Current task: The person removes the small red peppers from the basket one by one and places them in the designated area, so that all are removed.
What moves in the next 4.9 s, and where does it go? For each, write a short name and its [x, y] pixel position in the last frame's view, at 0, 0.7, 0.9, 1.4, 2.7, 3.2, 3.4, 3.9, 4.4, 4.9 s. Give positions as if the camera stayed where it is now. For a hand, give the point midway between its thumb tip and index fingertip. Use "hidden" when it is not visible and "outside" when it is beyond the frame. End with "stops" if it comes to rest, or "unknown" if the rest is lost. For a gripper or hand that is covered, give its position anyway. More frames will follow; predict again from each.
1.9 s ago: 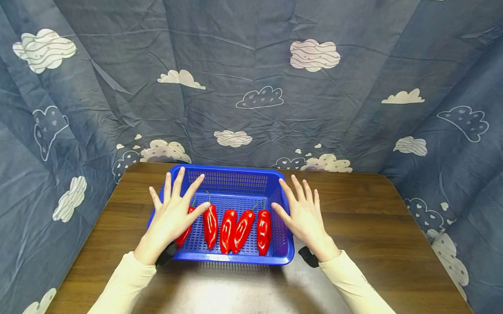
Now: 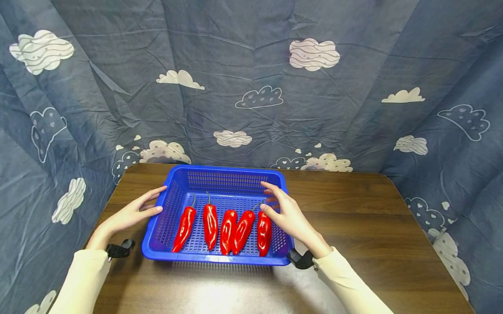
left hand: [173, 198] [179, 195] stops
right hand: [268, 194] [262, 196] [260, 196] [258, 195] [254, 204] [252, 209] [251, 211] [245, 216] [243, 218] [242, 214]

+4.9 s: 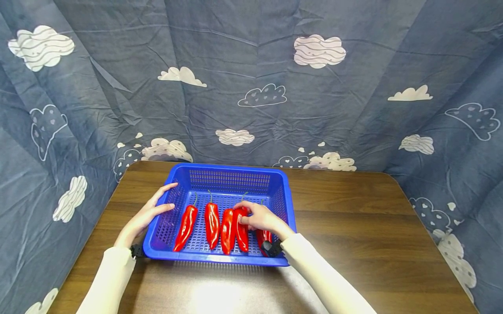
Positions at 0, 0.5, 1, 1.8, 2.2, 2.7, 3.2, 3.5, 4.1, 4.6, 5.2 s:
small red pepper: [242, 229] [240, 223] [242, 217] [246, 213] [249, 211] [257, 208] [267, 205] [273, 204] [283, 201] [292, 201] [301, 203]
right hand: [244, 214] [243, 208] [244, 203] [249, 199] [253, 196] [262, 193] [272, 190] [279, 188] [290, 186] [299, 186] [308, 188]

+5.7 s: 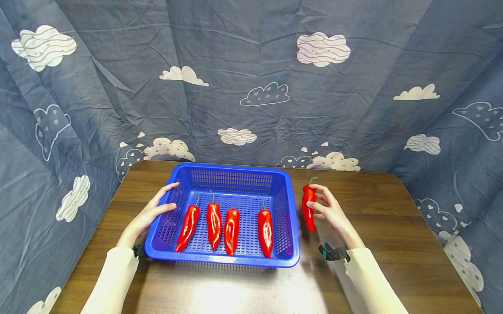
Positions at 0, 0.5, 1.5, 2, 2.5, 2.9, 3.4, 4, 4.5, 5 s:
small red pepper: [309, 208] [309, 213] [308, 219] stops
right hand: [315, 194] [315, 199] [313, 204] [312, 206] [314, 206] [318, 201] [318, 196] [309, 190] [300, 190] [284, 192]

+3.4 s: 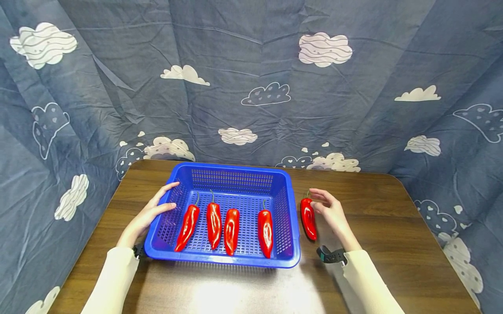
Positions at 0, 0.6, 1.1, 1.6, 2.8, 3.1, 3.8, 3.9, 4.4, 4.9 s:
right hand: [318, 197] [309, 191] [300, 190] [285, 192] [265, 205] [263, 208] [260, 212] [259, 213] stops

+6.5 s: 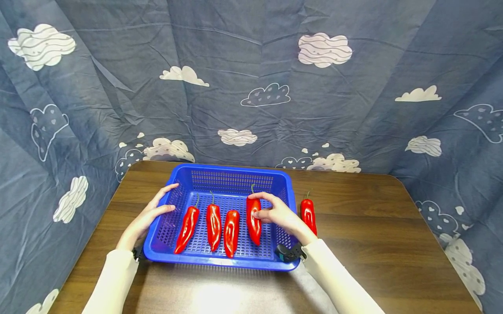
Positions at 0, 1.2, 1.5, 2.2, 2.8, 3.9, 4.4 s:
small red pepper: [254, 221] [269, 212] [276, 209] [287, 209] [296, 209] [312, 213] [320, 215]
right hand: [259, 206] [276, 198] [282, 196] [295, 194] [304, 194] [320, 196] [326, 200]

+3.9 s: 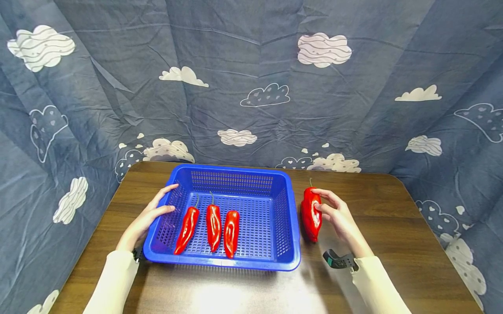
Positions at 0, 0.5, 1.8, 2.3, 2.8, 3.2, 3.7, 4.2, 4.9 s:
small red pepper: [312, 213] [320, 215] [325, 221] stops
right hand: [320, 196] [326, 201] [332, 207] [331, 207] [333, 205] [337, 201] [329, 195] [315, 193] [292, 193]

